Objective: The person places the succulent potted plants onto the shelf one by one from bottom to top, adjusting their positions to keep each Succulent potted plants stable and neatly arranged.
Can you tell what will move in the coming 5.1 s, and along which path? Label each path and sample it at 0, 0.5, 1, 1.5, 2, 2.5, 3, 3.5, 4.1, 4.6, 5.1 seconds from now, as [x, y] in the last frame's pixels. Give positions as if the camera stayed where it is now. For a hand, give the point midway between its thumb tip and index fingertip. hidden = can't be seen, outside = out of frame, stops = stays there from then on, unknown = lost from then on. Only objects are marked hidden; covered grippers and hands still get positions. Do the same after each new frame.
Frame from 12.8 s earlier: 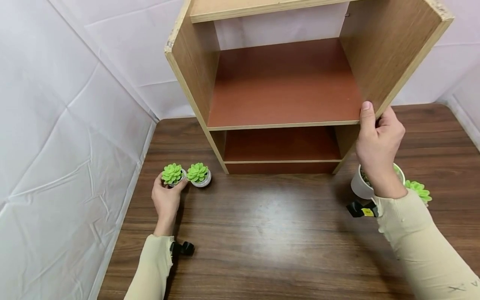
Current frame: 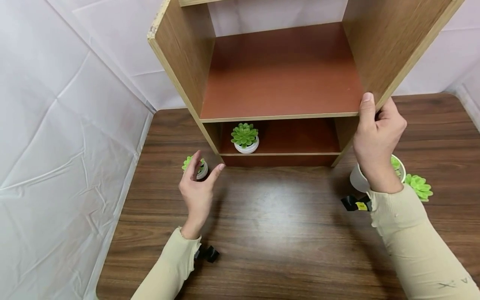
left hand: [214, 158] [206, 158] [197, 158] [193, 159] [194, 162] [196, 163] [199, 165] stops

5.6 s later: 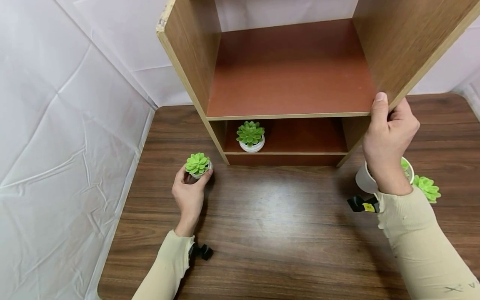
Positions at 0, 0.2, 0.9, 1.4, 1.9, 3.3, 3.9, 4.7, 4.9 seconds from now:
small green succulent in white pot: [199, 165] [200, 165] [209, 166] [214, 166] [218, 167] [226, 167] [235, 166] [245, 168] [247, 169]
left hand: [206, 165] [207, 165] [215, 167] [220, 167] [224, 168] [232, 167] [241, 167] [251, 169] [252, 169]

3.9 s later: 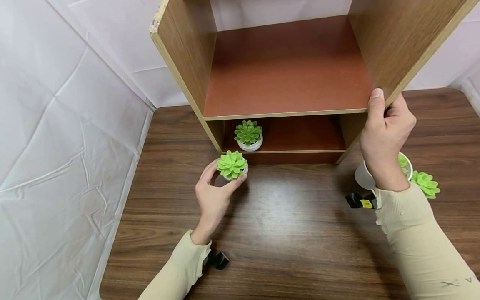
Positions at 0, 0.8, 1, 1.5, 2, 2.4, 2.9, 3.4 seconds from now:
small green succulent in white pot: [233, 166] [243, 167] [246, 168] [255, 169] [264, 169] [274, 166] [280, 162] [288, 159]
left hand: [239, 166] [249, 168] [250, 168] [260, 170] [268, 170] [278, 167] [283, 163] [291, 160]

